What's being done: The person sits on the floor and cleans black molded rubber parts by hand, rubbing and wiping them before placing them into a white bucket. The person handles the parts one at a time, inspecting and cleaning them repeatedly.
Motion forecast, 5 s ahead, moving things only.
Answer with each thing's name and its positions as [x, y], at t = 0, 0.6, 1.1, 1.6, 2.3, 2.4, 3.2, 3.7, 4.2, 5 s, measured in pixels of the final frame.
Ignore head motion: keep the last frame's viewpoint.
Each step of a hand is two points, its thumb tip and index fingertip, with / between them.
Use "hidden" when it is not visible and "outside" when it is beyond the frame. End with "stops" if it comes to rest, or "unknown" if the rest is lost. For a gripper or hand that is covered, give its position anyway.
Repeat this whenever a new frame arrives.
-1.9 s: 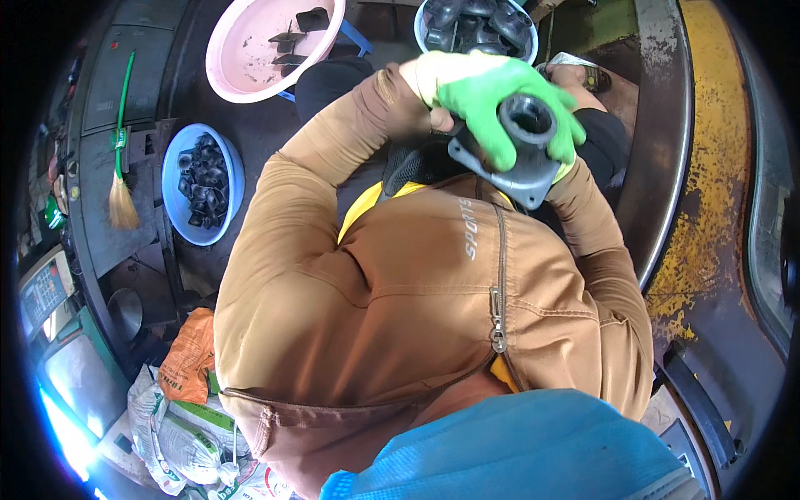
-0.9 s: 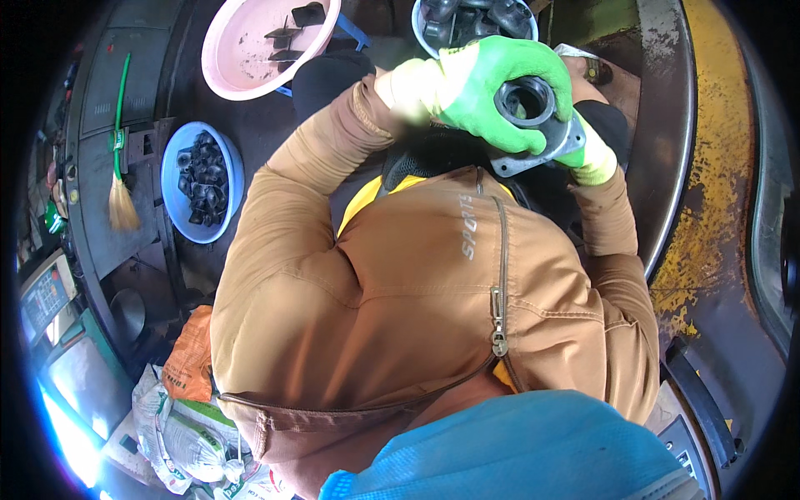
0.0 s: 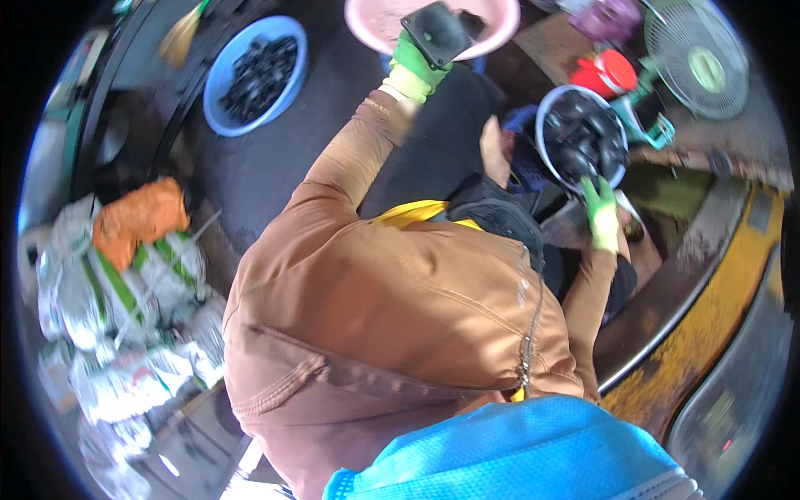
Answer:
black molded horn-shaped part: hidden hidden hidden [598, 148] [614, 192] [615, 195] [592, 245] [620, 218] [612, 217] [633, 212]
small trimming knife: [592, 187] [609, 209] [601, 204] [617, 181] hidden hidden hidden hidden hidden hidden
left hand: [448, 58]/[440, 35] [384, 8]/outside [570, 108]/[570, 80] [593, 152]/[610, 125] [621, 225]/[637, 184] [623, 229]/[638, 185] [572, 264]/[605, 261] [620, 249]/[643, 213] [607, 243]/[638, 220] [617, 240]/[655, 204]
right hand: [584, 181]/[592, 174] [611, 199]/[611, 190] [606, 192]/[604, 186] [610, 173]/[611, 170] [587, 181]/[616, 175] [596, 181]/[620, 174] [624, 264]/[647, 217] [617, 208]/[624, 187] [581, 220]/[604, 195] [598, 204]/[626, 185]

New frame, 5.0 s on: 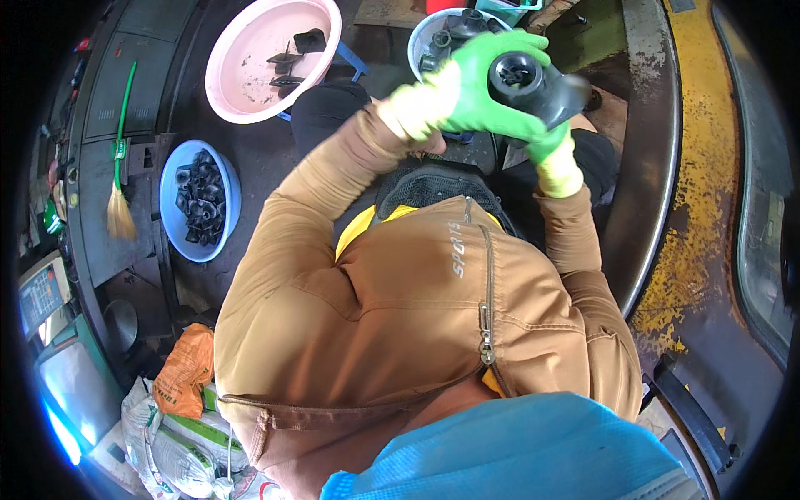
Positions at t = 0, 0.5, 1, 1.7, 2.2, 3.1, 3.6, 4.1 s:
black molded horn-shaped part: [530, 87] [511, 120] [508, 141] [535, 95] [523, 116] [300, 27] [207, 198] hidden
small trimming knife: hidden hidden hidden hidden hidden [493, 70] [529, 106] [544, 105]
left hand: [532, 128]/[544, 62] [519, 148]/[543, 107] [500, 177]/[536, 141] [526, 142]/[564, 76] [528, 152]/[554, 106] [290, 42]/[299, 28] [224, 192]/[218, 193] [357, 58]/[364, 37]
right hand: [492, 109]/[506, 69] [486, 127]/[493, 82] [493, 164]/[480, 122] [495, 112]/[499, 65] [485, 136]/[497, 89] [490, 70]/[495, 63] [522, 114]/[516, 104] [543, 91]/[539, 84]

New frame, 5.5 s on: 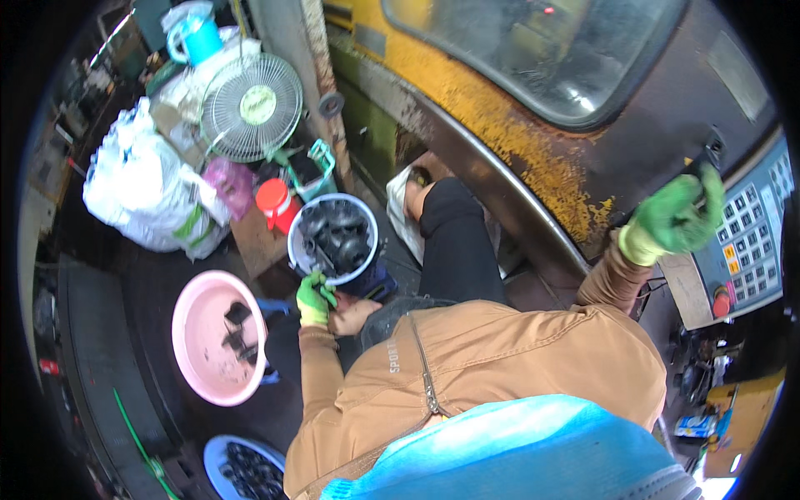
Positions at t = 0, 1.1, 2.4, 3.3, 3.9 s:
black molded horn-shaped part: hidden hidden hidden [388, 88] [242, 346]
small trimming knife: [309, 280] [308, 210] [264, 208] [370, 149] [234, 362]
yellow sliding machine door with window: [550, 56] outside outside outside outside
left hand: [316, 276]/[321, 276] [317, 209]/[325, 206] [274, 200]/[280, 198] [365, 129]/[376, 120] [241, 351]/[249, 351]
right hand: [682, 173]/[698, 171] outside/[450, 6] [614, 27]/[618, 33] [439, 90]/[408, 80] [434, 9]/outside

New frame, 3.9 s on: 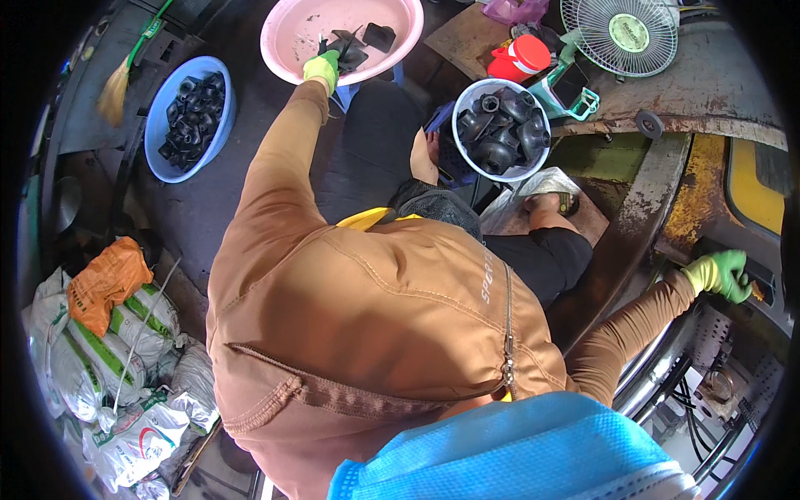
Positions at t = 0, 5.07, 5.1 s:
small trimming knife: [321, 50] [356, 55] [388, 60]
yellow sliding machine door with window: [752, 194] [682, 338] [682, 338]
left hand: [338, 54]/[341, 62] [342, 52]/[363, 53] [383, 56]/[403, 56]
right hand: [738, 249]/[743, 275] [666, 341]/[678, 339] [654, 307]/[667, 301]

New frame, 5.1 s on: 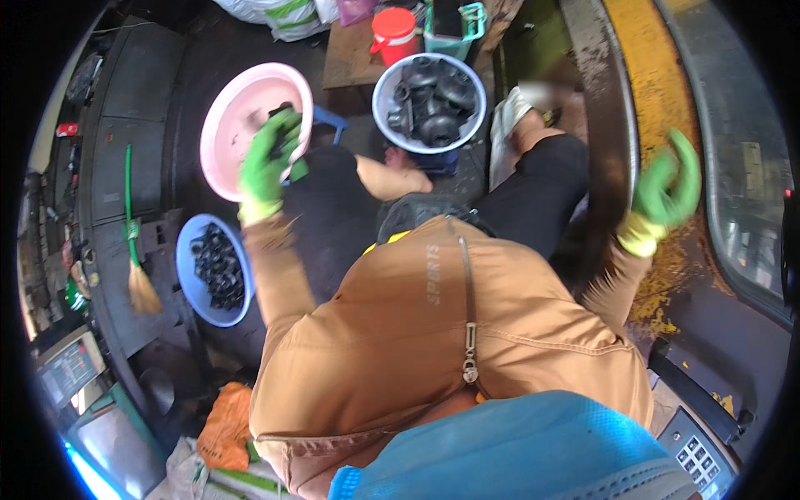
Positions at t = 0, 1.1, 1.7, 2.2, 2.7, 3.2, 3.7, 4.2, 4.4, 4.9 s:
black molded horn-shaped part: hidden [455, 86] [466, 117] [478, 154] [474, 116] [468, 116] [473, 137] [471, 110] [465, 108] [469, 128]
small trimming knife: [280, 140] [477, 135] hidden hidden hidden hidden hidden hidden hidden hidden
left hand: [272, 143]/[289, 127] [472, 97]/[448, 54] [483, 131]/[472, 90] [479, 181]/[497, 144] [491, 135]/[485, 92] [486, 133]/[478, 93] [479, 159]/[489, 125] [490, 120]/[471, 84] [486, 123]/[471, 86] [485, 148]/[484, 108]
right hand: [660, 146]/[667, 129] [478, 111]/[475, 100] [453, 135]/[463, 96] [469, 175]/[453, 141] [446, 129]/[464, 91] [459, 144]/[459, 110] [463, 154]/[448, 124] [452, 122]/[459, 92] [458, 139]/[460, 120] [462, 157]/[452, 110]

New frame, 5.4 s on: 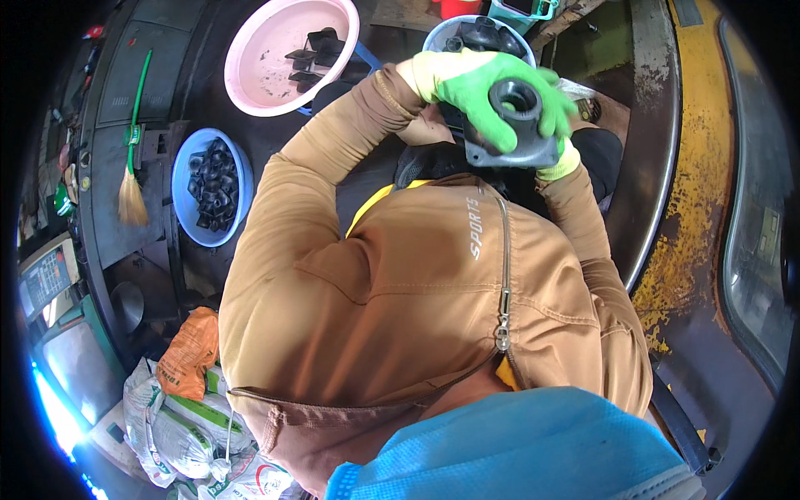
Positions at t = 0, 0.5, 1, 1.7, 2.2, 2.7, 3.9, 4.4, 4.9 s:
black molded horn-shaped part: [514, 122] [530, 81] [523, 87] [527, 76] [528, 109] [530, 86] [385, 9] [282, 173] hidden
small trimming knife: hidden hidden hidden hidden hidden hidden [512, 87] [544, 90] [561, 103]
left hand: [507, 150]/[554, 128] [550, 103]/[546, 59] [536, 111]/[547, 72] [545, 100]/[548, 58] [536, 130]/[557, 92] [524, 118]/[557, 70] [427, 22]/outside [289, 169]/[277, 168] [225, 102]/[229, 87]
right hand: [490, 134]/[489, 91] [494, 89]/[515, 55] [497, 118]/[507, 76] [515, 100]/[528, 68] [507, 135]/[514, 82] [498, 106]/[506, 60] [503, 72]/[478, 78] [540, 91]/[533, 91] [556, 83]/[548, 85]

